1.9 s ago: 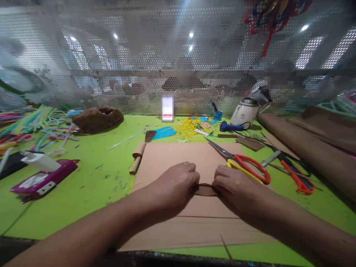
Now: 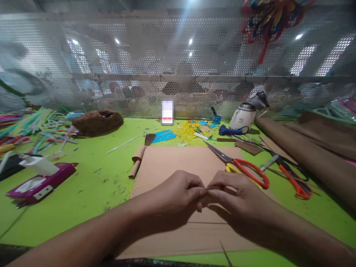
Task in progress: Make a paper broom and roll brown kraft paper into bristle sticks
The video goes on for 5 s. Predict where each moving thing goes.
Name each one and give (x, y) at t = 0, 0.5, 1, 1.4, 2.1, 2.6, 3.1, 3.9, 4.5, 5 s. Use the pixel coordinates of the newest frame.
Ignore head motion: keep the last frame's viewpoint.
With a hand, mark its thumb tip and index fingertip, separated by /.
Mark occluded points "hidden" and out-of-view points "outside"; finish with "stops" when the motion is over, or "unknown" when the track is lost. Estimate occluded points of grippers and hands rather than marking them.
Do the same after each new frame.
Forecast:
folded brown kraft paper strip: (206, 195) (208, 196) (215, 189) (217, 196) (205, 194) (203, 195) (204, 193) stops
left hand: (204, 193)/(201, 209) (195, 193)/(194, 199) (205, 191)/(204, 196) (214, 202)/(217, 208) (204, 189)/(204, 193) (204, 190)/(203, 194) (197, 190)/(192, 196) (194, 189)/(191, 195) (191, 188)/(189, 195) (191, 192)/(191, 198)
right hand: (213, 193)/(212, 196) (214, 190)/(220, 200) (221, 194)/(212, 183) (221, 198)/(220, 202) (207, 190)/(205, 196) (210, 191)/(208, 197) (213, 193)/(215, 199) (218, 193)/(221, 200) (213, 191)/(215, 195) (215, 193)/(218, 200)

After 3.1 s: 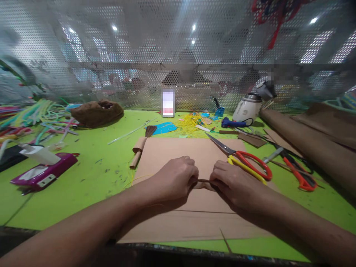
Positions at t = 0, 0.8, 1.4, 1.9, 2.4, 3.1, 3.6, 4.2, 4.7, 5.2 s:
left hand: (197, 180)/(192, 187) (194, 180)/(190, 186) (191, 179)/(189, 186) (191, 182)/(191, 188) (196, 178)/(193, 186) (202, 180)/(201, 193) (207, 186)/(205, 197) (207, 187)/(203, 200) (206, 185)/(200, 199) (203, 188)/(193, 194)
right hand: (213, 183)/(215, 189) (218, 184)/(221, 191) (213, 182)/(215, 185) (215, 184)/(217, 190) (216, 185)/(218, 194) (212, 181)/(210, 190) (213, 187)/(215, 191) (214, 186)/(223, 198) (213, 188)/(219, 200) (215, 190)/(227, 201)

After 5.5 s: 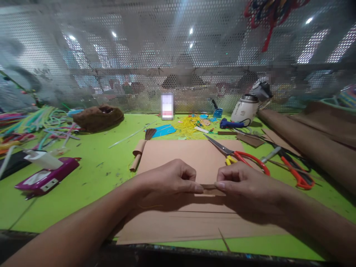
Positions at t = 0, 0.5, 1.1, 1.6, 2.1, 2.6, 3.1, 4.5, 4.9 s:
folded brown kraft paper strip: (209, 188) (212, 176) (215, 184) (202, 180) (204, 182) (202, 185) (204, 185) stops
left hand: (205, 192)/(187, 194) (202, 182)/(191, 192) (209, 176)/(210, 182) (201, 179)/(201, 184) (202, 179)/(203, 181) (203, 182)/(202, 189) (204, 183)/(204, 186) (194, 182)/(192, 189) (195, 185)/(192, 191)
right hand: (217, 187)/(229, 195) (224, 164)/(227, 175) (217, 177)/(215, 185) (206, 183)/(208, 191) (207, 181)/(205, 186) (207, 183)/(208, 190) (208, 183)/(208, 188) (213, 187)/(214, 192) (217, 187)/(223, 195)

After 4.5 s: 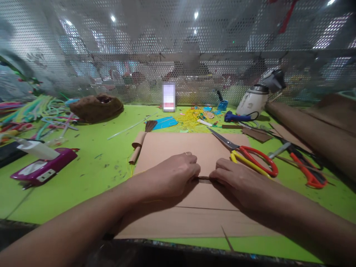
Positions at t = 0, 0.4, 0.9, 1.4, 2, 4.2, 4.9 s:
folded brown kraft paper strip: (204, 179) (207, 179) (208, 180) (207, 176) (209, 173) (226, 174) (215, 176)
left hand: (196, 177)/(193, 184) (196, 180)/(193, 187) (197, 184)/(192, 189) (199, 174)/(196, 184) (207, 181)/(204, 190) (213, 177)/(217, 195) (215, 177)/(214, 187)
right hand: (216, 183)/(216, 188) (219, 183)/(226, 191) (223, 189)/(226, 197) (225, 189)/(226, 198) (218, 184)/(213, 188) unknown

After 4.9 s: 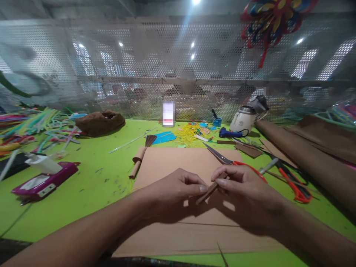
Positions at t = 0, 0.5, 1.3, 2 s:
folded brown kraft paper strip: (211, 190) (201, 191) (190, 164) (175, 142)
scissors with red and yellow handles: (233, 164) (230, 168) (230, 166) (219, 175)
left hand: (210, 191)/(210, 201) (206, 184)/(201, 184) (189, 163)/(190, 166) (173, 142)/(175, 140)
right hand: (217, 183)/(214, 182) (227, 164)/(222, 162) (233, 170)/(230, 167) (220, 193)/(210, 176)

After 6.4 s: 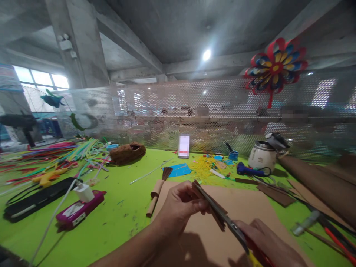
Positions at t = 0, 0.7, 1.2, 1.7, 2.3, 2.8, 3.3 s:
folded brown kraft paper strip: (211, 208) (213, 213) (214, 215) (210, 213) (210, 214) (211, 214) (208, 210)
scissors with red and yellow handles: hidden hidden hidden (253, 209) (260, 216) stops
thin brown paper sliver: hidden (215, 197) (221, 206) (232, 246) stops
left hand: (208, 204)/(203, 203) (210, 210)/(205, 206) (212, 213)/(207, 209) (210, 209)/(206, 206) (215, 219)/(211, 210) (216, 224)/(212, 213) (217, 216)/(213, 206)

